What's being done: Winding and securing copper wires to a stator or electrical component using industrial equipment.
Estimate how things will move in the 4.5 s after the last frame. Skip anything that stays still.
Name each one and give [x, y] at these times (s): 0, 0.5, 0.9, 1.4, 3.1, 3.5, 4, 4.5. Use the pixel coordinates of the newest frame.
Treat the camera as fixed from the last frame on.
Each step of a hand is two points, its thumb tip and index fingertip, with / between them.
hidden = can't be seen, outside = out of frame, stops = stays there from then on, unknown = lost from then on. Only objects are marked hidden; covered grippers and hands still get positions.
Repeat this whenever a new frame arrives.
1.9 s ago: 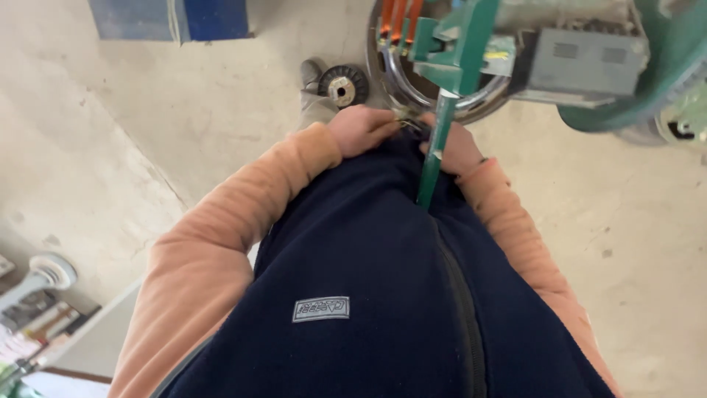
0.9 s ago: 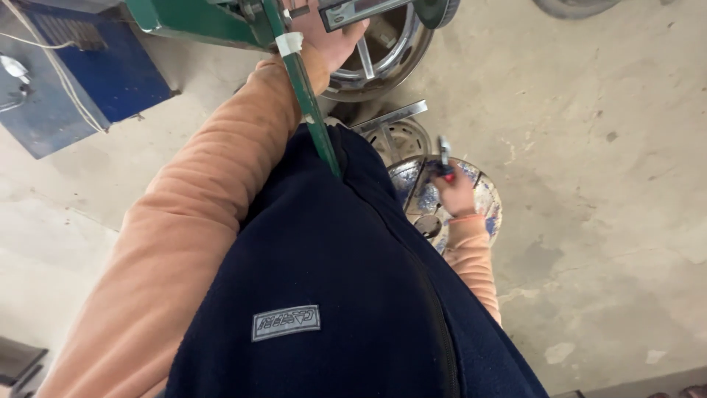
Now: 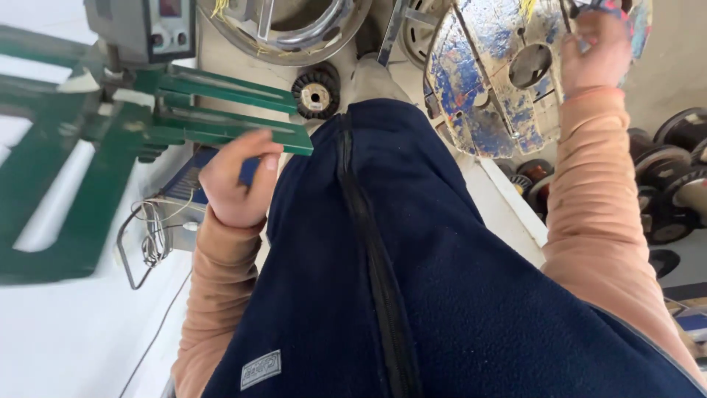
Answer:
red and black handled wire cutters: [602, 9] [519, 110] stops
green rotating coil winding frame: [127, 111] [192, 116] [190, 185] [234, 140] [223, 124] [246, 127] [257, 122] [246, 91]
copper wire coils: [83, 153] [115, 122] [130, 186] [171, 135] hidden hidden hidden hidden
left hand: [273, 157]/[273, 143] [208, 146]/[232, 133] [250, 192]/[248, 187] [270, 174]/[257, 158] [268, 113]/[275, 109] [240, 106]/[251, 93] [240, 97]/[247, 91] [238, 84]/[226, 78]
right hand: [574, 40]/[580, 22] [388, 83]/[382, 76] [255, 95]/[270, 126] [328, 119]/[330, 134] [401, 154]/[403, 148] [300, 131]/[300, 132] [265, 107]/[280, 112] [254, 107]/[237, 85]

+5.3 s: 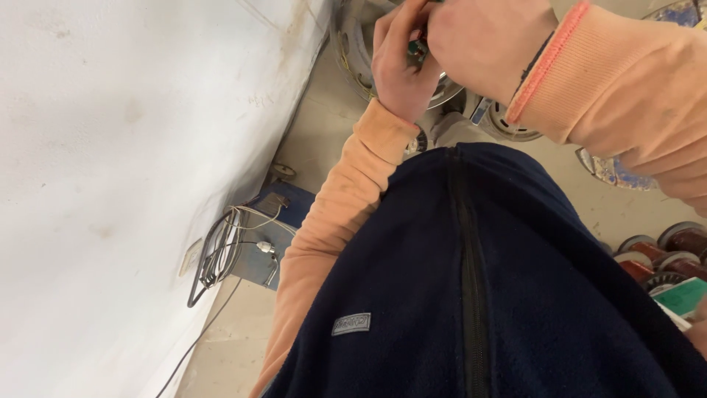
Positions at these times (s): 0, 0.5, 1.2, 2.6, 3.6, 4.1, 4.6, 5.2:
green rotating coil winding frame: [420, 46] [461, 8] [479, 36] [457, 85] [494, 20] [495, 18] [493, 26] [494, 33]
copper wire coils: hidden hidden [460, 69] [421, 112] [457, 54] [457, 61] [456, 62] [457, 69]
left hand: [438, 39]/outside [446, 38]/[441, 5] [451, 70]/[452, 59] [431, 132]/[435, 105] [436, 142]/[429, 137] [458, 153]/[455, 152] [440, 153]/[434, 150] [452, 95]/[453, 88]
right hand: [460, 48]/[465, 41] [457, 55]/[467, 50] [520, 40]/[506, 21] [476, 79]/[473, 86] [557, 62]/[506, 72] [558, 61]/[506, 74] [557, 66]/[506, 76] [555, 72]/[505, 82]

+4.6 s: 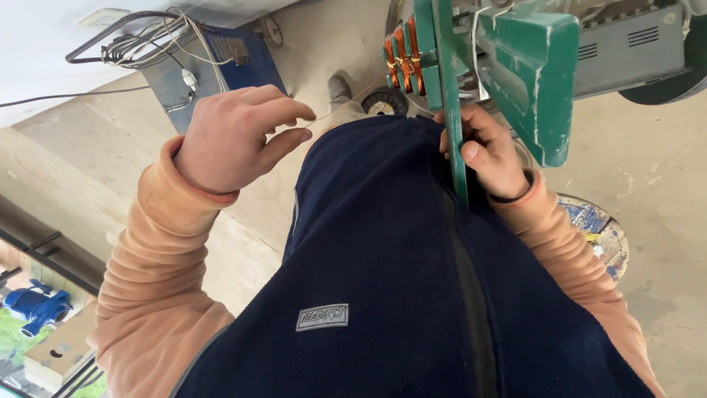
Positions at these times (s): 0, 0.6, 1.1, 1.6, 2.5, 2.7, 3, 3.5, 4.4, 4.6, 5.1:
green rotating coil winding frame: [470, 61] [464, 68] [469, 66] [457, 76] [453, 66] [452, 70] [447, 76] [428, 81] stops
copper wire coils: [403, 60] [398, 68] [400, 64] [391, 72] [391, 64] [390, 68] [393, 71] [378, 55] [380, 60] [383, 59] [381, 53]
left hand: [306, 133]/[303, 124] [363, 89]/[370, 82] [321, 69]/[319, 69] [353, 87]/[368, 69] [367, 77]/[364, 76] [369, 68]/[375, 85] [373, 78]/[376, 89] [382, 98]/[383, 86] [363, 96]/[363, 79] [365, 96]/[380, 78] [375, 85]/[370, 89]
right hand: [470, 151]/[442, 118] [463, 155]/[437, 123] [466, 156]/[437, 124] [460, 157]/[429, 127] [458, 153]/[426, 126] [459, 154]/[425, 127] [459, 155]/[427, 127] [441, 157]/[428, 130] [445, 158]/[432, 131] stops

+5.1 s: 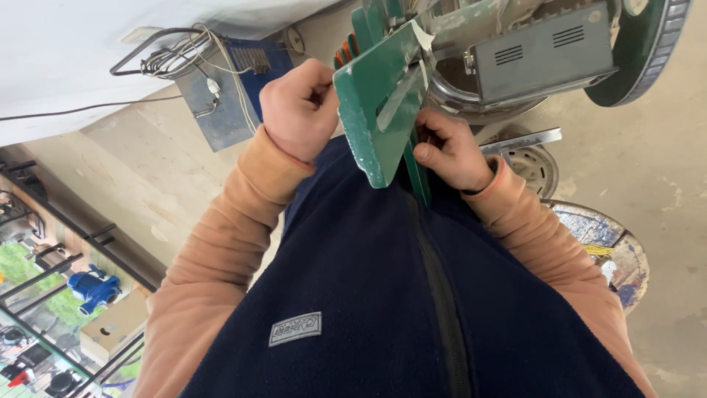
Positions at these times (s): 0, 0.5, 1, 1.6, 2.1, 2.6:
green rotating coil winding frame: [398, 75] [399, 73] [384, 71] [342, 29] [294, 25] [300, 77]
copper wire coils: [347, 52] [349, 43] [347, 66] [302, 59] [273, 55] hidden
left hand: [340, 84]/[335, 87] [337, 82]/[329, 88] [363, 66]/[358, 49] [319, 50]/[315, 42] [270, 68]/[268, 67] [274, 106]/[269, 94]
right hand: [415, 152]/[413, 131] [416, 149]/[414, 128] [460, 142]/[465, 127] [463, 158]/[470, 143] [476, 155]/[484, 140] [479, 141]/[486, 126]

